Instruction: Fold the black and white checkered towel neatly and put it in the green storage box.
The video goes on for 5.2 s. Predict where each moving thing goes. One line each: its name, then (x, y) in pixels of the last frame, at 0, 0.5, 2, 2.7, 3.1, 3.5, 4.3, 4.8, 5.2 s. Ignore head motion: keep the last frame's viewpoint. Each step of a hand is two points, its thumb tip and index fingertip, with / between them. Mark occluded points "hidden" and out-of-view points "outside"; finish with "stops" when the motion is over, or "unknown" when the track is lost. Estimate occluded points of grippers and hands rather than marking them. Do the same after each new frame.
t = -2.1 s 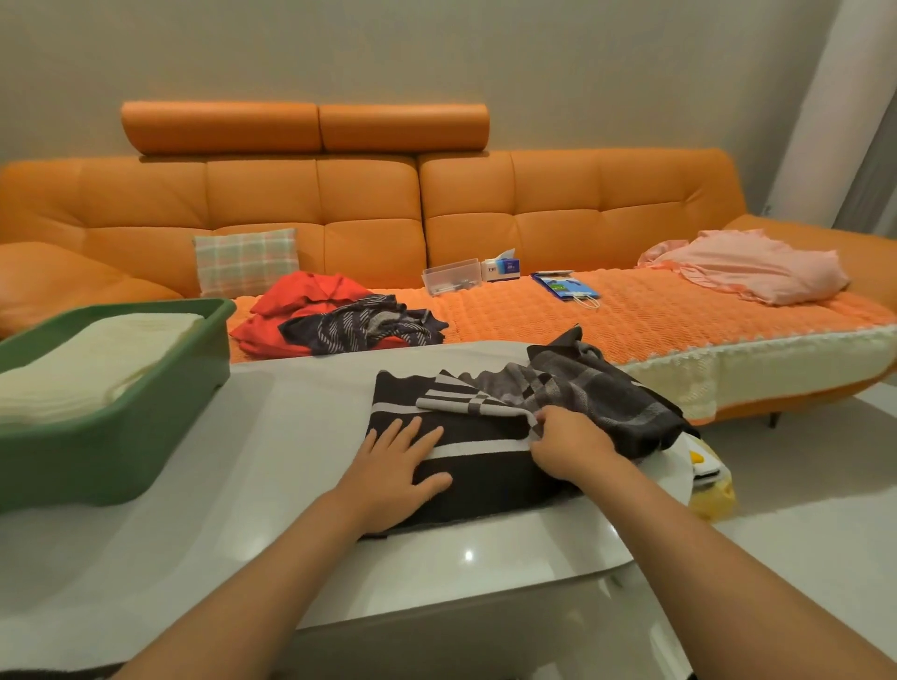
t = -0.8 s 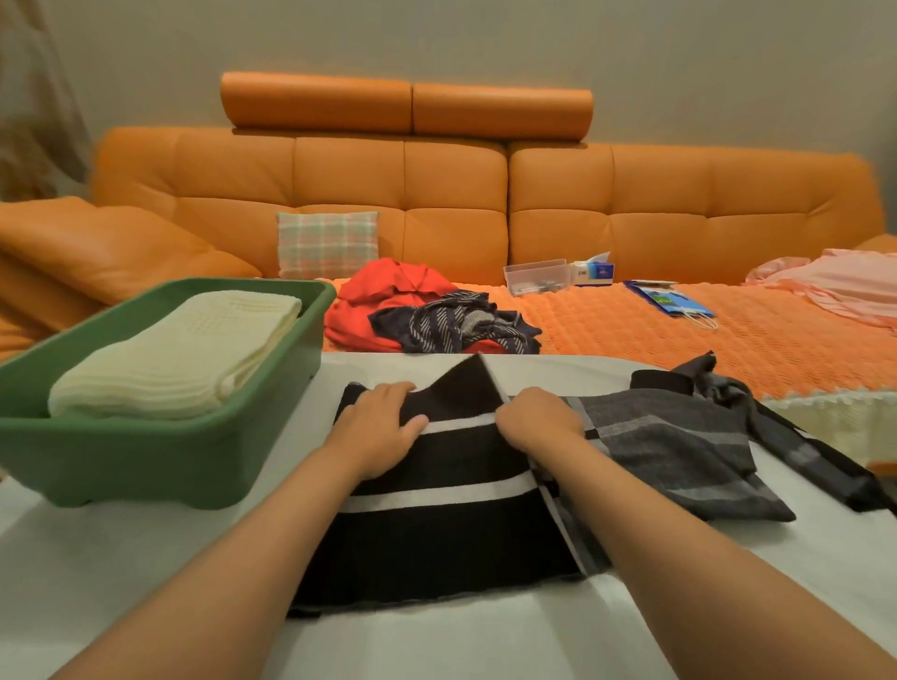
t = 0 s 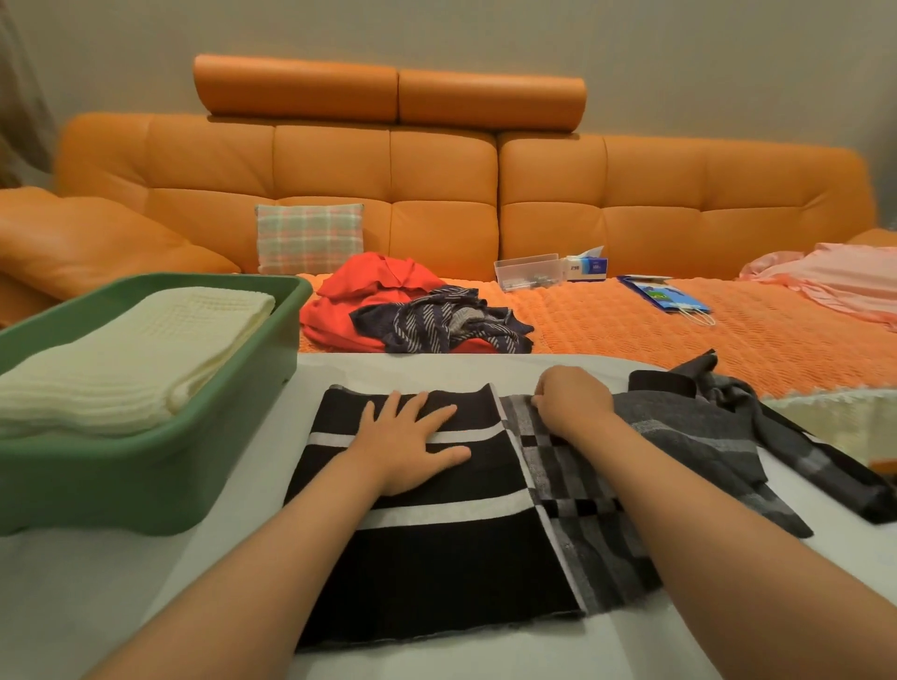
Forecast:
black and white checkered towel: (526, 480) (506, 453) (529, 429) (548, 454) (541, 447) (525, 441) (553, 454) (532, 466) (522, 475)
left hand: (466, 447)/(454, 401) (429, 423)/(416, 380) (664, 442)/(654, 396) (581, 407)/(583, 404) (632, 424)/(636, 416) (653, 453)/(644, 425) (498, 580)/(497, 488) (289, 515)/(302, 490) (259, 519)/(258, 527)
right hand: (542, 393)/(545, 398) (490, 392)/(496, 365) (688, 388)/(663, 370) (649, 410)/(632, 400) (793, 441)/(795, 448) (678, 462)/(668, 425) (611, 541)/(589, 558) (423, 531)/(431, 463) (407, 542)/(415, 470)

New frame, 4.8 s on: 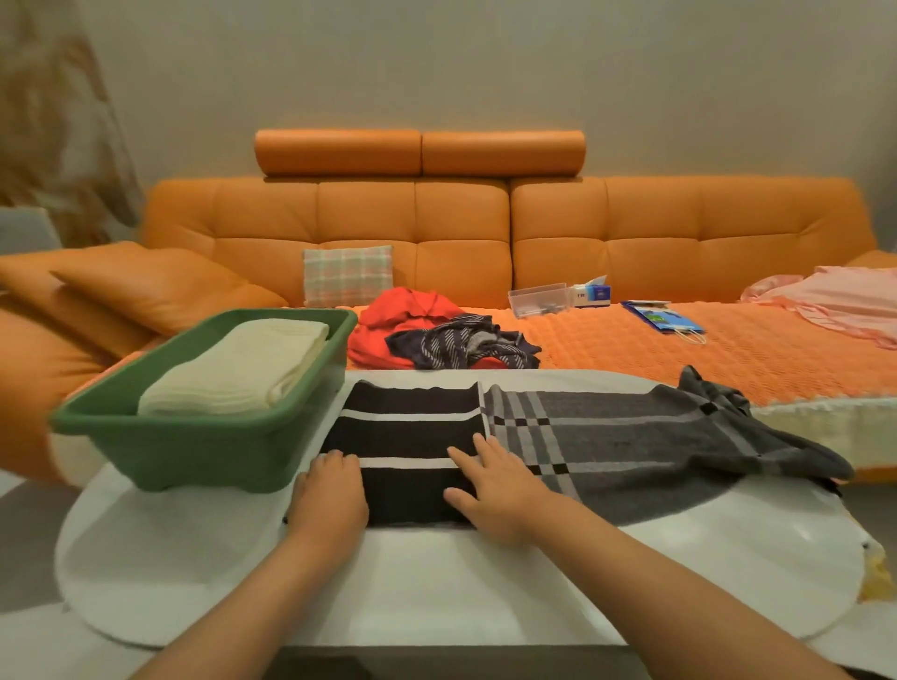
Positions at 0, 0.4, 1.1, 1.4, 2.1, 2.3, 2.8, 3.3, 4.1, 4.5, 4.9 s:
black and white checkered towel: (526, 446) (517, 451) (592, 464) (618, 453) (549, 472) (534, 467) (526, 461) (532, 462) (496, 447) (506, 444) (505, 455)
left hand: (348, 479)/(356, 464) (328, 480)/(327, 486) (585, 364)/(584, 353) (577, 426)/(584, 411) (445, 464)/(440, 465) (428, 414)/(422, 427) (432, 435)/(424, 408) (480, 466)/(466, 430) (450, 441)/(465, 428) (512, 510)/(518, 513) (590, 475)/(591, 487)
right hand: (444, 489)/(450, 445) (433, 500)/(438, 452) (613, 358)/(589, 367) (638, 448)/(644, 432) (528, 437)/(533, 421) (509, 396)/(532, 431) (517, 399)/(525, 401) (503, 454)/(492, 424) (545, 465)/(538, 447) (580, 492)/(583, 501) (701, 456)/(671, 441)

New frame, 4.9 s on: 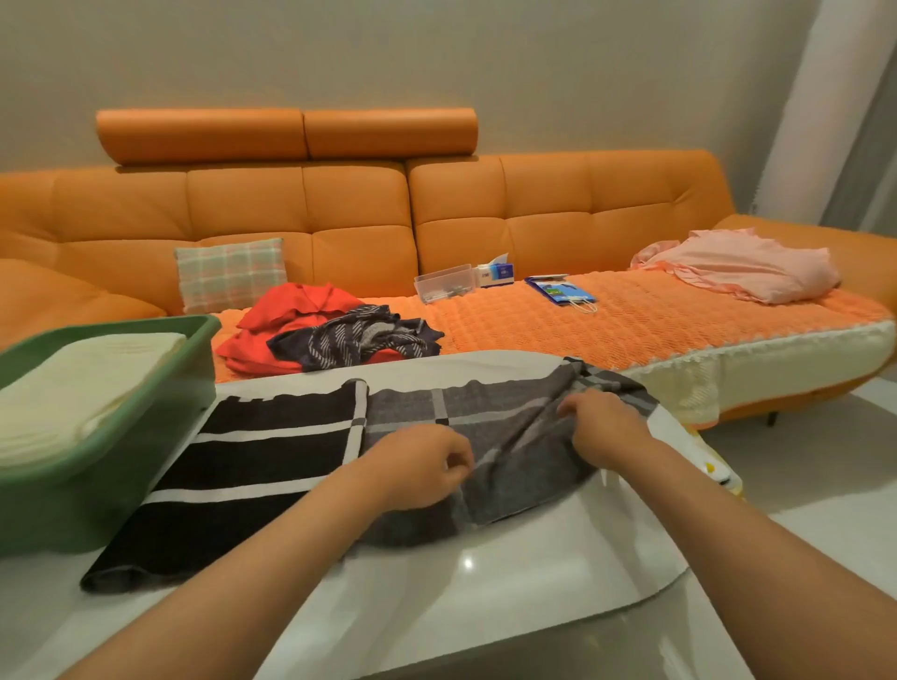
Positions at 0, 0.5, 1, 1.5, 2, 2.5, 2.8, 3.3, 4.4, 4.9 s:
black and white checkered towel: (385, 456) (403, 439) (400, 454) (407, 452) (415, 453) (440, 450) (477, 453) (511, 441) (508, 445) (500, 449)
left hand: (467, 464)/(470, 477) (510, 414)/(490, 389) (577, 465)/(572, 428) (390, 433)/(407, 414) (175, 516)/(179, 507) (235, 421)/(241, 416) (365, 345)/(365, 336) (425, 435)/(425, 410) (436, 420)/(431, 388) (481, 459)/(467, 415)
right hand: (579, 425)/(554, 415) (622, 421)/(619, 431) (574, 432)/(572, 424) (429, 449)/(419, 410) (303, 497)/(312, 452) (303, 466)/(317, 426) (403, 355)/(402, 346) (494, 423)/(523, 398) (537, 385)/(543, 387) (479, 429)/(473, 399)

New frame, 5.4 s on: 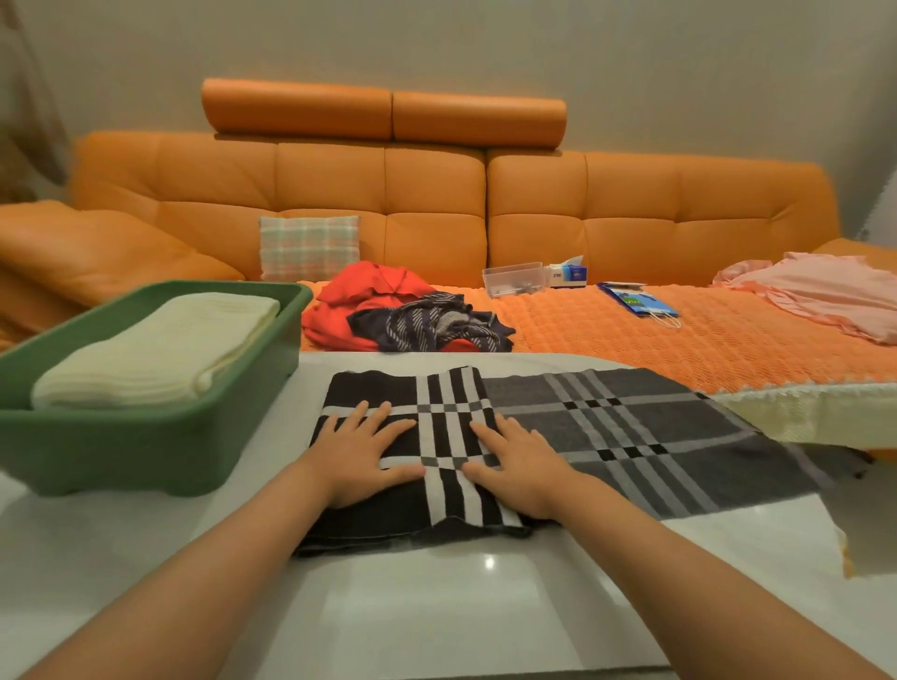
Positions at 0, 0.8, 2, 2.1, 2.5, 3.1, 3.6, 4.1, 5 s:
black and white checkered towel: (540, 442) (493, 440) (497, 443) (495, 444) (493, 444) (488, 445) (473, 449) (502, 448) (533, 433)
left hand: (422, 466)/(412, 416) (356, 532)/(357, 474) (305, 522)/(327, 492) (307, 523)/(324, 494) (301, 500)/(333, 475) (367, 484)/(379, 444) (545, 453)/(546, 419) (684, 476)/(676, 466) (677, 385)/(679, 384)
right hand: (462, 460)/(472, 417) (422, 459)/(434, 423) (382, 518)/(372, 485) (393, 502)/(372, 482) (374, 453)/(379, 454) (414, 468)/(425, 430) (597, 430)/(603, 399) (731, 449)/(716, 454) (739, 421)/(744, 419)

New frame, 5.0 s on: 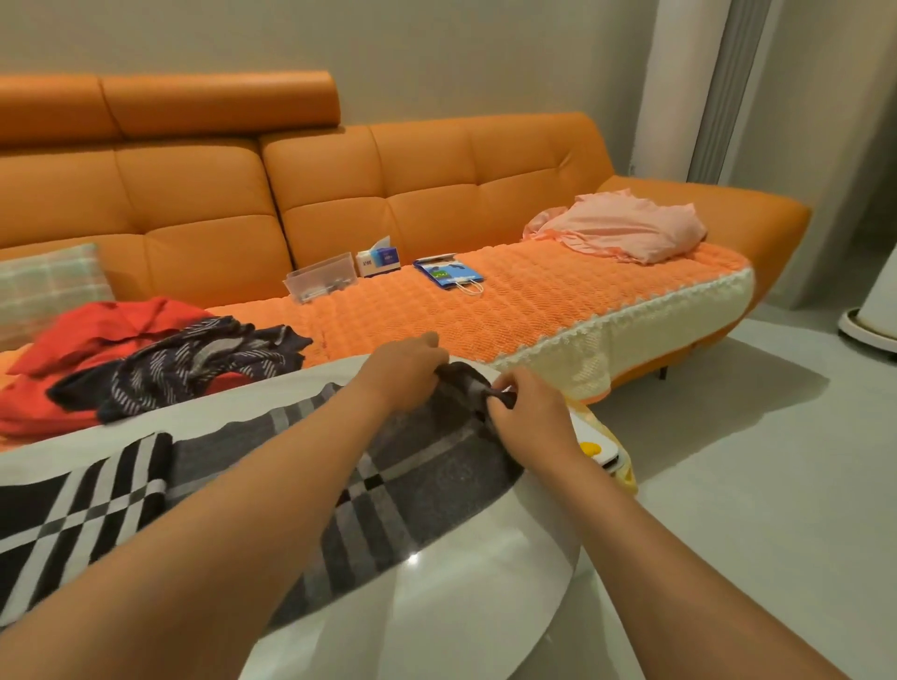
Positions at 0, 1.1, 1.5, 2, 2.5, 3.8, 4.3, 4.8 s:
black and white checkered towel: (273, 484) (127, 568) (121, 573) (59, 599) (58, 606) (104, 574) (162, 542) (181, 539)
left hand: (438, 370)/(444, 366) (209, 427)/(225, 406) (188, 439)/(177, 409) (214, 634)/(235, 595) (197, 629)/(220, 617) (214, 468)/(211, 488) (302, 402)/(317, 380) (312, 387)/(322, 387)
right hand: (490, 395)/(494, 392) (259, 498)/(261, 457) (245, 505)/(253, 457) (303, 544)/(288, 512) (299, 547)/(319, 564) (296, 485)/(302, 472) (357, 456)/(350, 424) (357, 456)/(372, 462)

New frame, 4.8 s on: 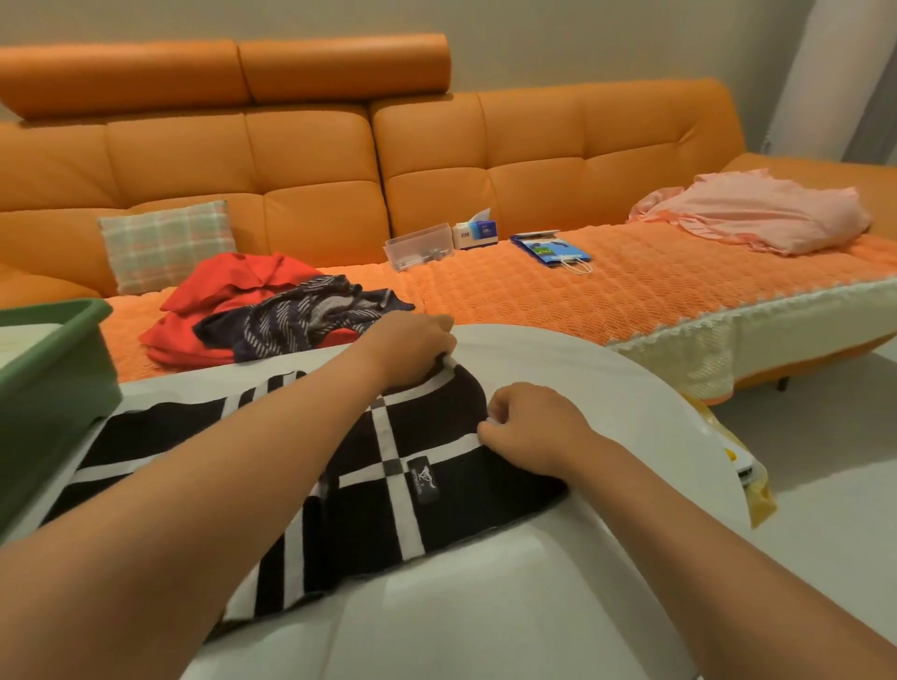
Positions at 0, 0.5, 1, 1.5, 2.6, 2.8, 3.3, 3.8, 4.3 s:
black and white checkered towel: (315, 477) (199, 515) (184, 513) (306, 490) (272, 512) (277, 501) (254, 484) (214, 523) (182, 538)
left hand: (435, 349)/(442, 350) (194, 331)/(221, 338) (118, 472)/(164, 441) (186, 518)/(216, 512) (142, 521)/(182, 513) (263, 606)/(303, 515) (132, 533)/(236, 501) (224, 571)/(253, 496) outside/(191, 563)
right hand: (484, 423)/(497, 431) (226, 397)/(264, 416) (106, 548)/(139, 503) (352, 458)/(342, 430) (314, 508)/(344, 541) (370, 496)/(351, 450) (336, 500)/(333, 441) (268, 587)/(248, 517) (330, 581)/(272, 542)

